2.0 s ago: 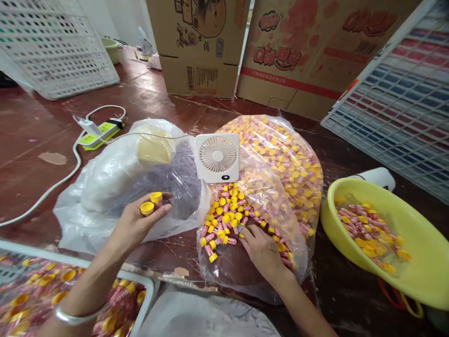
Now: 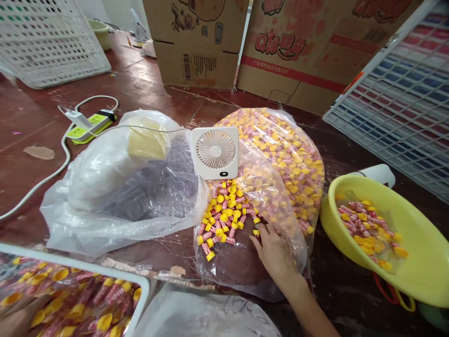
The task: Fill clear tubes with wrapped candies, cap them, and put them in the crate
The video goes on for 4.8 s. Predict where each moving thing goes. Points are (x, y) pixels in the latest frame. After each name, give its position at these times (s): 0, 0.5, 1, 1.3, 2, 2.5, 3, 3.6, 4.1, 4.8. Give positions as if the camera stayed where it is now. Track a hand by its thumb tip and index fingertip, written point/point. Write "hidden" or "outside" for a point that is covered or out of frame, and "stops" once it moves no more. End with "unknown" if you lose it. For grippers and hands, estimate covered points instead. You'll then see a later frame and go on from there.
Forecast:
clear plastic tube: hidden hidden hidden (178, 234) (212, 251) (211, 252) (161, 198) (170, 241) (197, 251) (174, 197)
pink candy with yellow cap: hidden (236, 232) (238, 232) (221, 233) (230, 227) (214, 242) (161, 198) (170, 238) (197, 248) (174, 197)
pink candy with yellow cap: hidden hidden hidden hidden hidden hidden hidden hidden (217, 245) (181, 193)
right hand: (255, 235)/(257, 233) (237, 232)/(235, 234) (238, 234)/(242, 234) (225, 238)/(230, 226) (234, 230)/(235, 220) (201, 266)/(211, 243) (247, 233)/(250, 236) (228, 243)/(226, 243) (210, 289)/(215, 243) (240, 234)/(243, 240)

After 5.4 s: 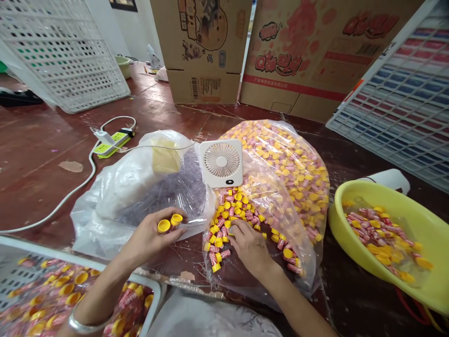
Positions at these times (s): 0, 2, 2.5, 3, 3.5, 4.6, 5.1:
clear plastic tube: hidden hidden hidden (208, 271) (200, 249) (211, 267) (202, 266)
pink candy with yellow cap: hidden (258, 236) (244, 244) (210, 256) (198, 237) (221, 262) (210, 263)
left hand: (187, 227)/(186, 222) (104, 241)/(114, 235) (178, 216)/(186, 214) (220, 262)/(216, 265) (209, 245)/(210, 241) (225, 272)/(230, 254) (214, 273)/(212, 269)
right hand: (233, 234)/(231, 237) (260, 237)/(260, 238) (251, 248)/(254, 247) (205, 291)/(207, 251) (221, 265)/(231, 229) (224, 267)/(224, 257) (244, 246)/(242, 249)

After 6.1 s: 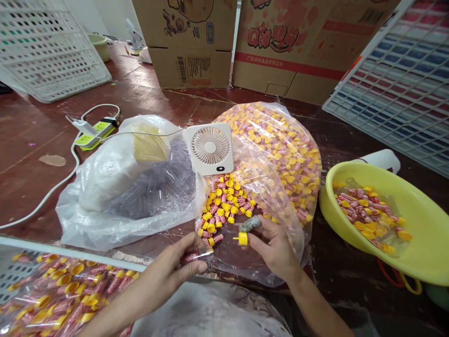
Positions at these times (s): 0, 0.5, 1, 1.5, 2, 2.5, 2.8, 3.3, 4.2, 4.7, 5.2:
clear plastic tube: (201, 254) (200, 249) (199, 244) (189, 259) (207, 258) (208, 258) (204, 252) (164, 203) (192, 240) (138, 214) (146, 215)
pink candy with yellow cap: (242, 239) (260, 268) hidden hidden hidden hidden hidden hidden hidden hidden hidden
pink candy with yellow cap: hidden hidden hidden (207, 249) (213, 245) (208, 242) (204, 242) (164, 203) (192, 237) (138, 214) (146, 214)
pink candy with yellow cap: hidden hidden hidden hidden hidden hidden hidden hidden (206, 235) (144, 208) (157, 210)
clear plastic tube: hidden hidden hidden hidden hidden hidden hidden hidden (203, 251) (176, 228) (157, 212)
left hand: (208, 260)/(202, 261) (253, 262)/(258, 264) (203, 251)/(209, 231) (186, 266)/(190, 254) (210, 265)/(211, 258) (211, 250)/(216, 236) (212, 252)/(215, 242) (159, 202)/(167, 205) (208, 240)/(207, 248) (133, 213)/(147, 212) (162, 216)/(164, 210)
right hand: (244, 234)/(245, 233) (259, 230)/(242, 247) (415, 201)/(414, 209) (215, 252)/(210, 251) (214, 244)/(212, 238) (197, 282)/(205, 236) (197, 283)/(205, 237) (214, 253)/(212, 243) (193, 270)/(204, 231) (229, 231)/(230, 223) (207, 247)/(202, 248)

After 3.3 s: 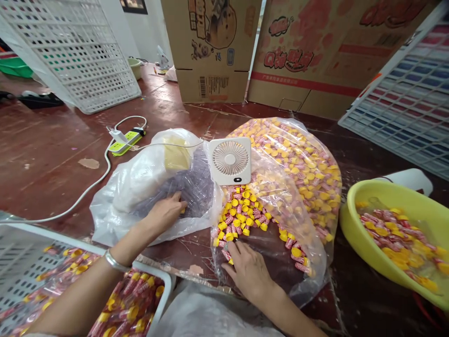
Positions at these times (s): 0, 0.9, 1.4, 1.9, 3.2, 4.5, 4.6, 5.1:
clear plastic tube: (182, 209) (213, 248) (161, 217) (168, 219) hidden hidden hidden hidden
pink candy with yellow cap: (182, 209) (213, 245) (161, 217) (168, 218) (195, 240) (198, 262) stops
pink candy with yellow cap: hidden (226, 244) (167, 212) (178, 215) (205, 234) (220, 261) (221, 260) (262, 242)
clear plastic tube: hidden (224, 260) (196, 235) (178, 217) (215, 248) (213, 264) (214, 263) (220, 261)
left hand: (178, 207)/(185, 211) (230, 249)/(227, 258) (157, 216)/(169, 216) (182, 221)/(184, 215) (213, 235)/(223, 225) (224, 275)/(222, 263) (225, 273)/(224, 260) (226, 270)/(222, 259)
right hand: (228, 264)/(227, 254) (213, 279)/(226, 240) (246, 243)/(247, 234) (223, 257)/(217, 258) (245, 254)/(248, 233) (224, 265)/(238, 269) (227, 265)/(242, 267) (264, 242)/(261, 242)

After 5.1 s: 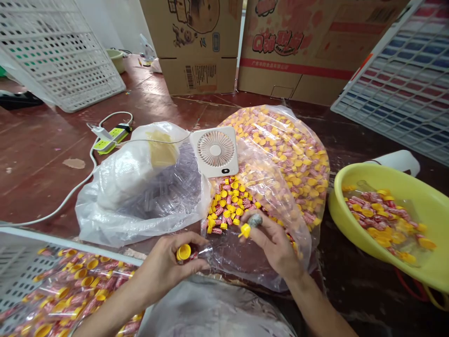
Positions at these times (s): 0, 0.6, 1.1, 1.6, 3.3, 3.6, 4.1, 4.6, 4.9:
pink candy with yellow cap: (184, 252) (184, 256) (185, 259) (179, 260) hidden hidden hidden hidden hidden
pink candy with yellow cap: (245, 230) (234, 255) hidden hidden hidden hidden hidden hidden hidden
pink candy with yellow cap: hidden hidden hidden hidden hidden (219, 236) (203, 229) (202, 234) (198, 235)
left hand: (210, 259)/(208, 249) (222, 256)/(232, 266) (205, 260)/(211, 247) (201, 260)/(205, 252) unknown
right hand: (246, 229)/(244, 230) (229, 240)/(219, 249) (387, 203)/(393, 212) (212, 230)/(207, 231) (215, 236)/(207, 237) (223, 236)/(219, 239) (210, 231)/(207, 223) (193, 271)/(200, 232) (203, 266)/(206, 229)

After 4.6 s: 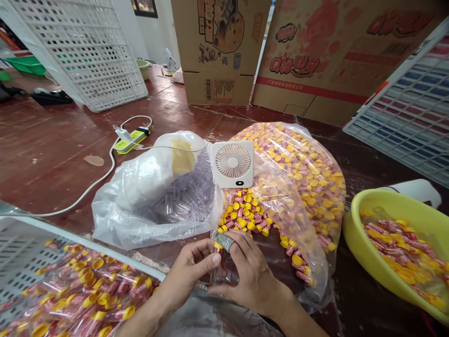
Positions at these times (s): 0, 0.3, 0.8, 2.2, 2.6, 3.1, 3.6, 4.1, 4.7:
pink candy with yellow cap: (218, 247) (212, 247) (189, 213) (178, 214) (173, 230) (202, 272) (208, 241) (213, 247) (203, 255)
clear plastic tube: (217, 263) (212, 259) (187, 215) (177, 215) (176, 235) (202, 272) (210, 250) (211, 262) (203, 263)
pink candy with yellow cap: hidden hidden (235, 245) (185, 210) (184, 223) (215, 265) (218, 234) (227, 243) (214, 252)
clear plastic tube: hidden hidden hidden hidden (203, 234) (229, 265) (230, 239) (229, 265) (225, 269)
pink candy with yellow cap: hidden hidden hidden hidden hidden (237, 248) (238, 249) (242, 248) (224, 253)
left hand: (224, 255)/(224, 260) (220, 249)/(222, 245) (195, 217)/(198, 214) (180, 211)/(185, 211) (199, 235)/(202, 231) (231, 265)/(237, 255) (230, 244)/(234, 241) (236, 253)/(239, 254) (227, 269)/(224, 268)
right hand: (207, 286)/(217, 244) (214, 280)/(222, 242) (239, 246)/(238, 248) (243, 240)/(242, 238) (242, 236)/(240, 239) (242, 238)/(237, 236) (243, 239)/(235, 241) (244, 237)/(245, 234) (213, 294)/(221, 247)

